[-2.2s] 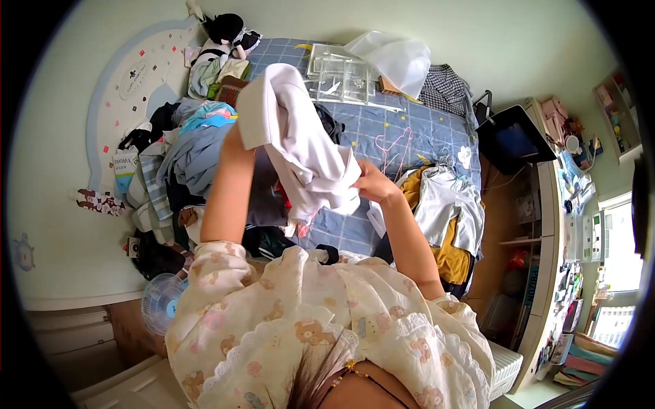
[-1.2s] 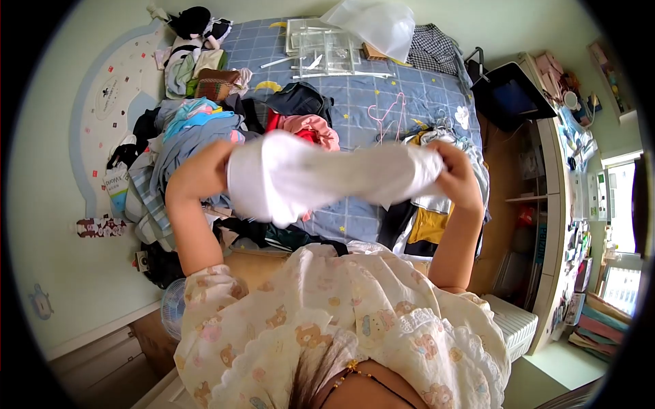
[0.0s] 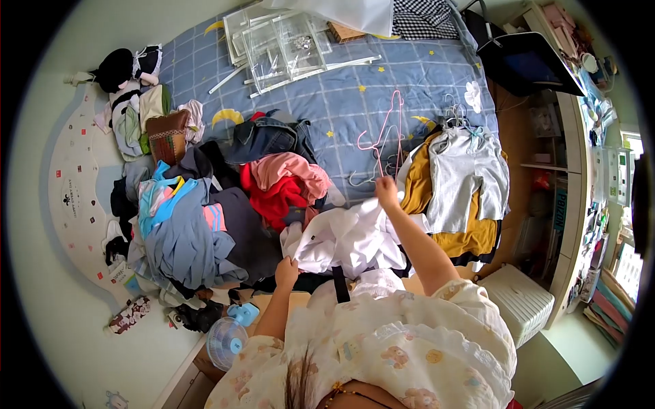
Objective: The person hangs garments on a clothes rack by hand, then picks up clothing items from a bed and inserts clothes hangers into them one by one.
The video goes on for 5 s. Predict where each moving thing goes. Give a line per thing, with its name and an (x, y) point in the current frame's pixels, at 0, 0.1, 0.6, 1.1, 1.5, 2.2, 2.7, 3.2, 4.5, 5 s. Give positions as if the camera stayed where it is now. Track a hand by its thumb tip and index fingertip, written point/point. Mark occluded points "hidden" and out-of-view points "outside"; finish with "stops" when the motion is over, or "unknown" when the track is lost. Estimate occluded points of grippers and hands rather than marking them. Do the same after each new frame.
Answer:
white collared shirt: (346, 240) (346, 236) (344, 235) (349, 245) (349, 245) (349, 242) (350, 241) (353, 243) (362, 256) (374, 267)
pink wire hanger: (388, 135) (388, 134) (421, 142) (417, 182) (414, 171) (413, 162) (435, 175) (439, 224) (404, 219) (412, 219)
white hanger: (374, 176) (374, 176) (387, 165) (385, 190) (384, 191) (384, 178) (384, 178) (402, 188) (390, 194) (408, 192)
left hand: (295, 259)/(294, 264) (294, 259)/(293, 264) (293, 246)/(294, 245) (303, 261)/(303, 256) (302, 262)/(302, 257) (305, 261)/(304, 256) (306, 263)/(306, 259) (312, 265)/(308, 255) (365, 243)/(359, 248) (377, 251)/(365, 254)
right hand: (376, 180)/(378, 183) (383, 171)/(388, 172) (413, 184)/(411, 186) (408, 220)/(407, 222) (415, 206)/(414, 209) (416, 195)/(414, 200) (423, 199)/(413, 204) (448, 215)/(434, 219) (390, 244)/(394, 240) (402, 250)/(403, 246)

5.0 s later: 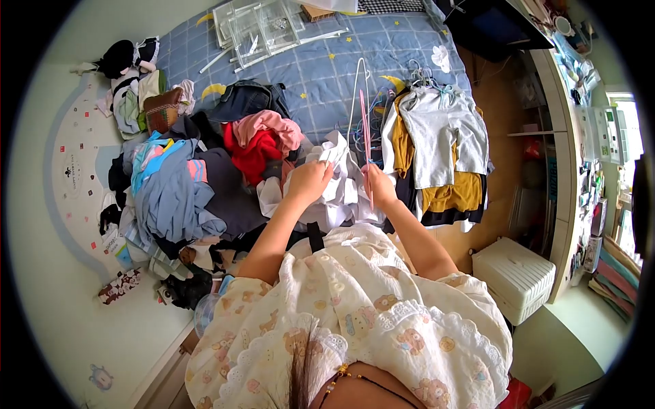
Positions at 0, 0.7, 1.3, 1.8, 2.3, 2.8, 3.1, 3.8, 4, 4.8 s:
white collared shirt: (333, 186) (340, 203) (342, 210) (343, 205) (330, 201) (321, 210) (323, 214) (328, 215) (329, 216) (307, 226)
pink wire hanger: (366, 138) (380, 125) (358, 115) stops
white hanger: (358, 112) (367, 163) (358, 129) (380, 119) (419, 105) (424, 138) (420, 126) (442, 148) (438, 138) (333, 203)
left hand: (332, 167)/(323, 174) (342, 193)/(333, 193) (331, 196)/(326, 200) (361, 196)/(351, 199) (299, 182)/(292, 156) (269, 193)/(259, 179) (278, 206)/(268, 193) (280, 214)/(270, 207) (282, 219)/(272, 212) (243, 208)/(236, 214)
right hand: (365, 178)/(365, 174) (363, 152)/(367, 144) (372, 183)/(384, 150) (373, 174)/(390, 149) (393, 156)/(405, 136) (407, 146)/(429, 137) (408, 154)/(427, 146) (403, 148)/(416, 142) (392, 145)/(410, 139) (392, 219)/(377, 209)

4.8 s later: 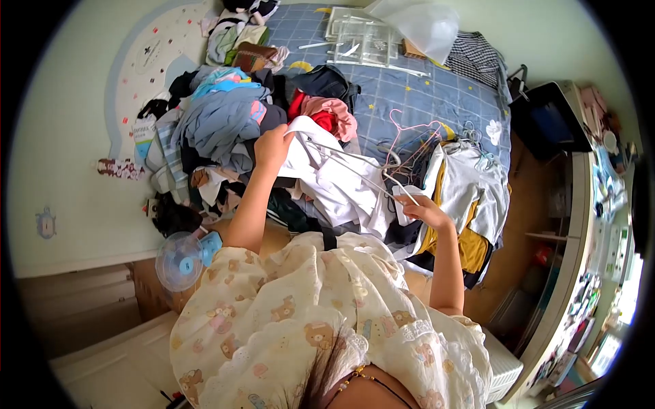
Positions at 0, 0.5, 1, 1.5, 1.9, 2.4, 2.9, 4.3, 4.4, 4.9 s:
white collared shirt: (333, 179) (335, 167) (307, 159) (275, 157) (271, 163) (301, 166) (309, 172) (338, 187) (337, 191) (364, 189)
white hanger: (363, 172) (330, 164) (269, 192) (216, 149) (212, 178) (197, 151) (208, 168) (302, 195) (287, 215) (339, 214)
left hand: (293, 133)/(283, 135) (296, 149)/(301, 130) (216, 127)/(198, 120) (155, 127)/(147, 119) (153, 145)/(147, 145) (152, 150)/(152, 144) (180, 149)/(177, 146) (163, 176)/(156, 156) (195, 153)/(195, 142) (226, 160)/(223, 157)
right hand: (406, 208)/(396, 199) (352, 206)/(345, 182) (309, 207)/(323, 179) (316, 227)/(319, 207) (312, 231)/(310, 210) (221, 282)/(173, 280) (271, 226)/(283, 223) (361, 276)/(367, 276) (370, 286)/(374, 282) (427, 302)/(433, 295)

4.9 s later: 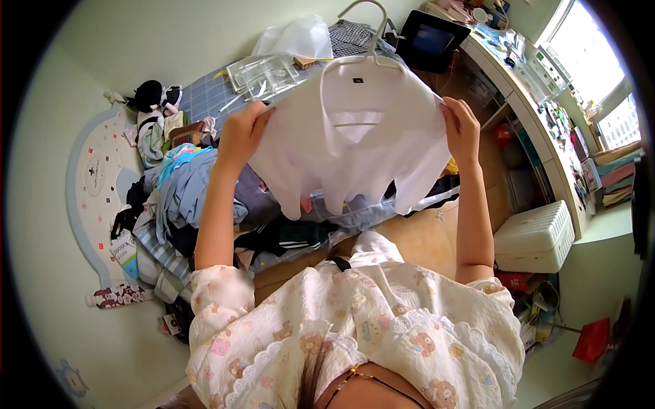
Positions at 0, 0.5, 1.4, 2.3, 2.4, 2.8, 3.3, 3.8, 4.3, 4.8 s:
white collared shirt: (350, 143) (435, 176) (421, 143) stops
white hanger: (366, 82) (492, 133) (391, 108) (391, 108) (391, 108) hidden hidden hidden hidden hidden
pink pants: hidden (283, 140) (283, 140) (283, 140) (283, 140) (283, 140) (283, 140) (271, 133) (264, 135) (274, 104)
left hand: (270, 110)/(262, 117) (390, 152)/(399, 139) (404, 93)/(400, 80) (338, 208)/(321, 195) (325, 215)/(309, 204) (281, 212)/(275, 202) (265, 209)/(260, 203) (271, 189)/(267, 184) (278, 155)/(274, 147) (231, 103)/(227, 97)
right hand: (445, 107)/(444, 101) (539, 162)/(541, 155) (457, 72)/(456, 67) (393, 149)/(390, 149) (379, 155)/(376, 155) (340, 162)/(338, 163) (314, 152)/(317, 147) (284, 139)/(282, 133) (287, 143)/(286, 142) (319, 79)/(313, 75)

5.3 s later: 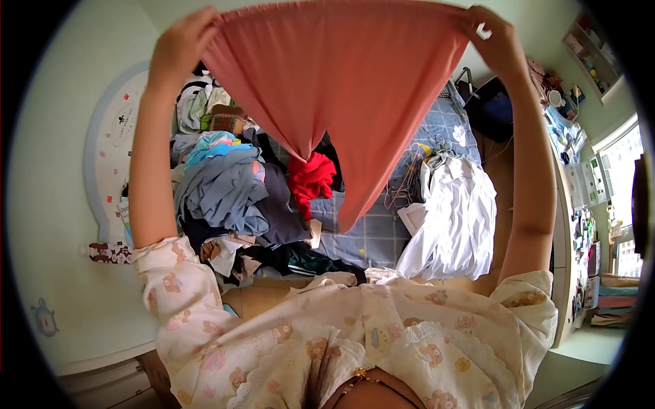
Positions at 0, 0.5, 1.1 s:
pink pants: (333, 87) (347, 97) (344, 169)
left hand: (211, 27)/(213, 16) (246, 25)/(245, 16) (298, 169)/(295, 170)
right hand: (463, 23)/(465, 14) (457, 37)/(458, 33) (398, 162)/(395, 158)

